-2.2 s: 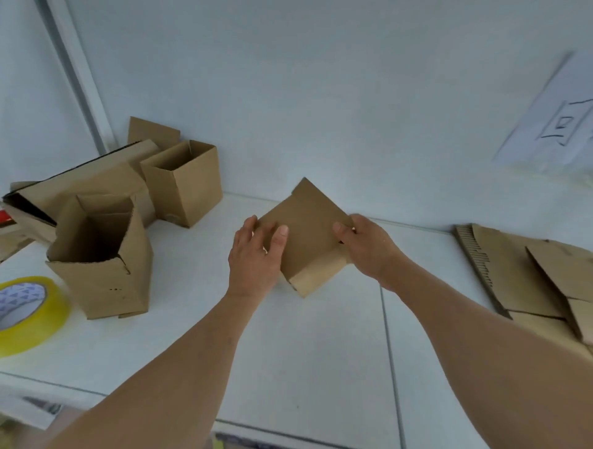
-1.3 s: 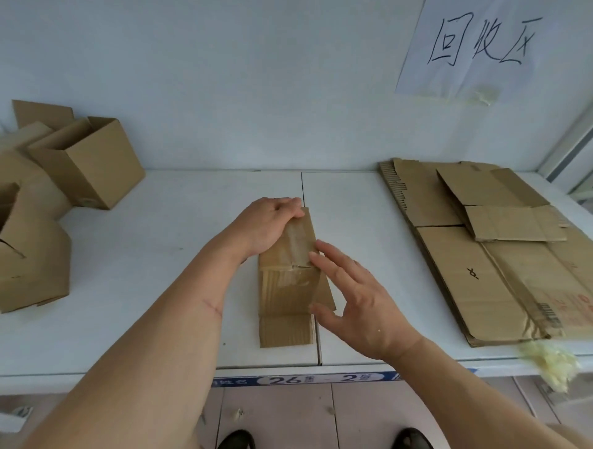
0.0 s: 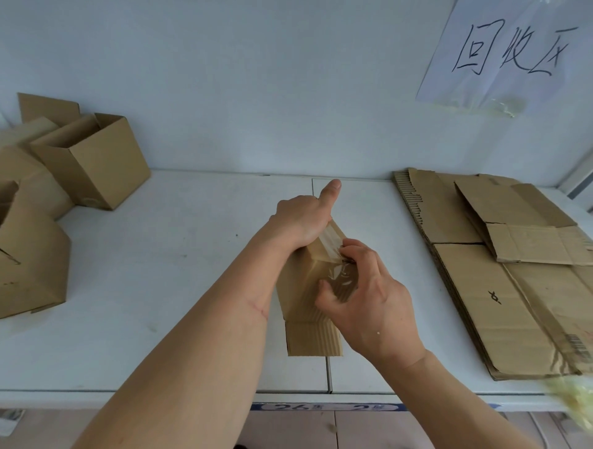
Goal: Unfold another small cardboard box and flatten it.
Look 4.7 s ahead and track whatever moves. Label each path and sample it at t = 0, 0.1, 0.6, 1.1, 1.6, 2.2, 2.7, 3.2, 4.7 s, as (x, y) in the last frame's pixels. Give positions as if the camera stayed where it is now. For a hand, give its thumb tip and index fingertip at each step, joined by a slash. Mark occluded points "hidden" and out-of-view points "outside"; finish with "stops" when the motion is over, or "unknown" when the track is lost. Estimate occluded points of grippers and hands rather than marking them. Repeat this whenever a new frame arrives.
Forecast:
small brown cardboard box: (311, 285) (314, 285) (319, 286) (313, 280) (299, 287) (303, 285) (304, 283) (311, 290) (329, 288)
strip of clear packing tape: (335, 257) (339, 257) (348, 261) (325, 271) (306, 274) (307, 277) (309, 259) (328, 248) (343, 246)
left hand: (336, 180)/(329, 225) (338, 180)/(328, 225) (343, 180)/(330, 226) (303, 217)/(306, 201) (297, 271)/(286, 225) (304, 251)/(288, 229) (293, 221)/(304, 239) (307, 201)/(312, 225) (330, 202)/(328, 230)
right hand: (322, 282)/(342, 254) (325, 282)/(345, 253) (340, 273)/(351, 251) (317, 298)/(331, 276) (302, 310)/(312, 283) (309, 310)/(332, 271) (328, 288)/(318, 259) (342, 271)/(340, 235) (350, 258)/(365, 251)

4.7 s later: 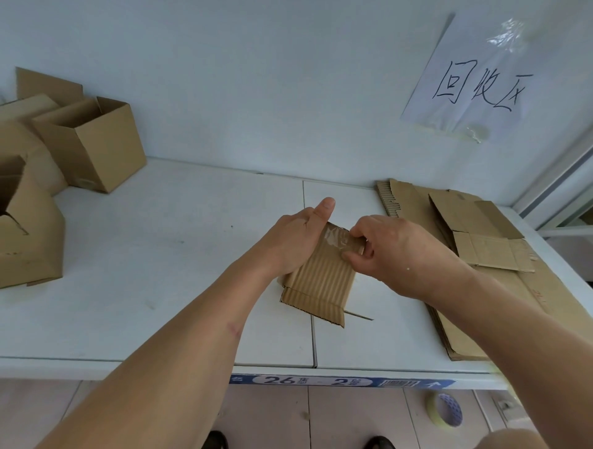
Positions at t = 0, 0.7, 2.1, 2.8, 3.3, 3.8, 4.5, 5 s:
small brown cardboard box: (322, 273) (321, 268) (344, 269) (321, 260) (322, 262) (325, 263) (335, 262) (343, 262)
strip of clear packing tape: (337, 238) (334, 234) (380, 273) (330, 234) (317, 236) (339, 234) (365, 231) (374, 230)
left hand: (329, 199)/(324, 224) (323, 195)/(322, 209) (320, 281)/(316, 243) (299, 223)/(299, 216) (312, 229)/(311, 216) (311, 227)/(314, 216) (310, 227)/(315, 215) (349, 251)/(317, 217)
right hand: (343, 247)/(355, 243) (350, 248)/(349, 245) (330, 281)/(326, 289) (349, 230)/(344, 224) (323, 231)/(323, 234) (339, 221)/(341, 232) (371, 227)/(372, 227) (391, 232)/(377, 243)

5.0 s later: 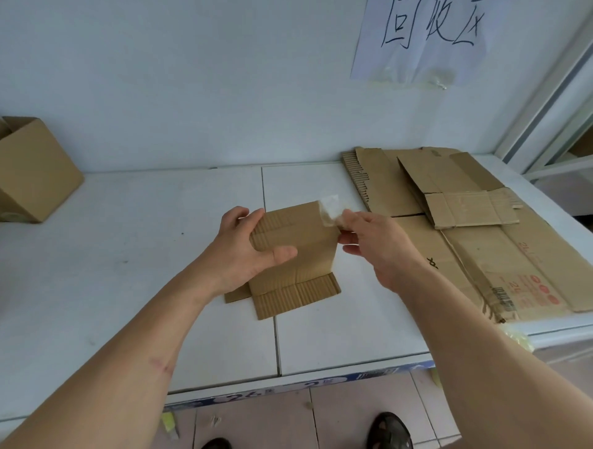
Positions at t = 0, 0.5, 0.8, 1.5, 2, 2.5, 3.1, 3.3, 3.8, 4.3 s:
small brown cardboard box: (295, 255) (320, 268) (340, 277) (340, 274) (344, 276) (346, 277) (305, 282) (304, 280) (299, 263) (278, 275)
strip of clear packing tape: (332, 210) (441, 288) (486, 321) (481, 317) (475, 321) (463, 329) stops
left hand: (293, 244)/(263, 209) (326, 266)/(286, 218) (348, 273)/(301, 224) (348, 267)/(302, 224) (352, 270)/(305, 238) (354, 262)/(301, 254) (293, 238)/(278, 227) (293, 227)/(278, 204) (264, 242)/(234, 264) (265, 239)/(250, 213)
right hand: (345, 211)/(332, 226) (476, 288)/(479, 278) (507, 361)/(502, 363) (487, 349)/(479, 348) (483, 344)/(482, 339) (386, 308)/(393, 273) (295, 290)/(327, 261) (314, 268)/(326, 254) (352, 212)/(329, 225) (283, 248)/(305, 241)

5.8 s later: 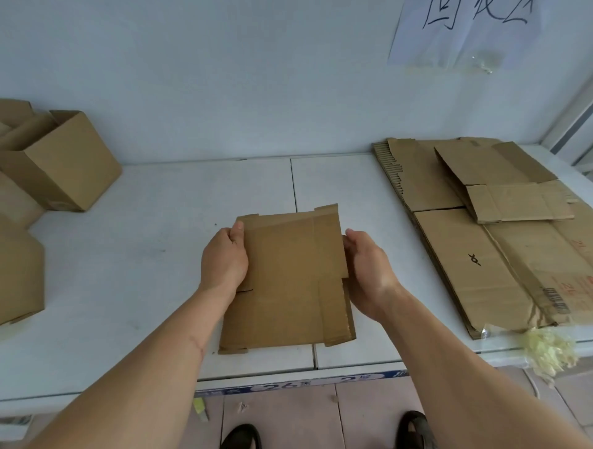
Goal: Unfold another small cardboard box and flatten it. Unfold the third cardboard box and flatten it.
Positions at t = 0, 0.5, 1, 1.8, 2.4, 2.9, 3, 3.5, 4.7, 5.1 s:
small brown cardboard box: (288, 280) (282, 284) (298, 284) (301, 294) (322, 292) (474, 172) (506, 159) (504, 176) hidden hidden
small worn cardboard box: (20, 273) (20, 273) (20, 273) (20, 273) (20, 273) (20, 273) (20, 273) (20, 273) (20, 273) (40, 248)
left hand: (235, 220)/(242, 243) (231, 217)/(240, 230) (260, 228)/(241, 226) (300, 250)/(271, 229) (302, 249)/(282, 235) (428, 153)/(412, 154) (455, 144)/(439, 148) (459, 165)/(446, 171) outside outside
right hand: (340, 235)/(312, 244) (316, 258)/(314, 235) (329, 240)/(333, 233) (301, 311)/(322, 272) (352, 266)/(369, 271) (509, 156)/(512, 167) (537, 146)/(537, 159) (520, 174)/(528, 180) (1, 224)/(41, 227) (11, 225)/(47, 238)

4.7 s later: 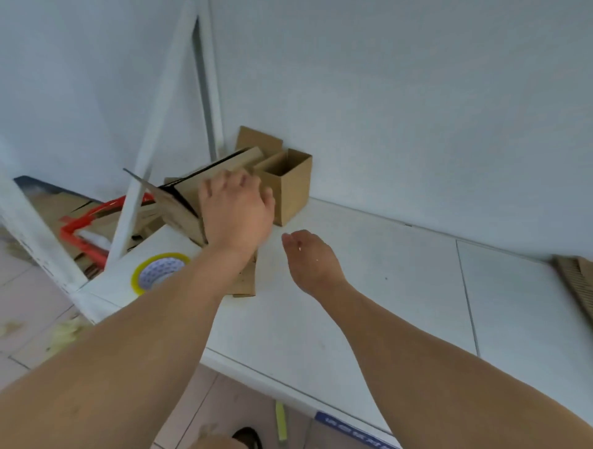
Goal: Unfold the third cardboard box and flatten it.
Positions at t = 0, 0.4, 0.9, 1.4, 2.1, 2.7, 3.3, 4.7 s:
small worn cardboard box: (243, 276) (267, 249) (406, 296) (433, 315) (442, 318) (458, 326) (471, 318) (469, 314)
left hand: (257, 191)/(240, 191) (238, 205)/(244, 229) (402, 303)/(371, 276) (453, 311)/(426, 276) (422, 298)/(428, 299) (523, 306)/(495, 306) (503, 304)/(511, 307) (500, 332)/(494, 316)
right hand: (281, 233)/(285, 238) (290, 237)/(289, 249) (486, 325)/(458, 322) (512, 352)/(485, 359) (444, 385)/(453, 311) (491, 383)/(525, 311) (513, 348)/(528, 309) (517, 341)/(519, 303)

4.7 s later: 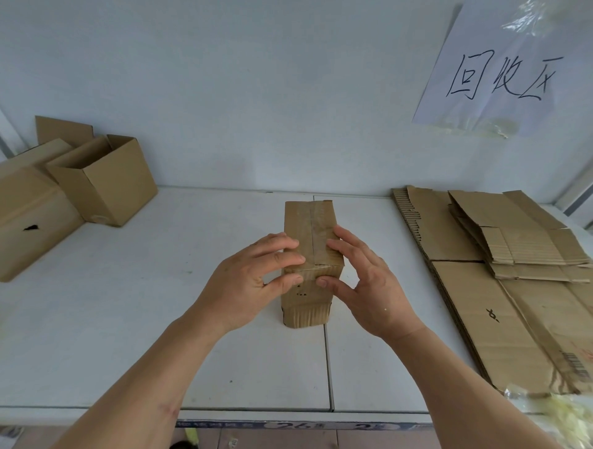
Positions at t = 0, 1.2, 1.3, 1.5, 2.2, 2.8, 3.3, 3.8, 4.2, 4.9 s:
small worn cardboard box: (310, 263) (312, 266) (313, 265) (314, 264) (320, 263) (322, 258) (328, 254) (337, 254) (337, 257) (318, 268)
left hand: (297, 275)/(302, 260) (296, 258)/(309, 248) (299, 269)/(311, 250) (307, 272)/(315, 256) (318, 257)/(315, 263) (315, 262)/(313, 261) (353, 286)/(312, 257) (336, 291)/(306, 257) (337, 286)/(307, 256) (316, 294)/(312, 257)
right hand: (322, 277)/(327, 241) (311, 272)/(318, 258) (313, 269)/(319, 259) (315, 269)/(318, 264) (333, 262)/(332, 263) (340, 252)/(321, 251) (341, 256)/(327, 258) (322, 254)/(327, 263) (320, 261)/(321, 268) (317, 244)/(332, 255)

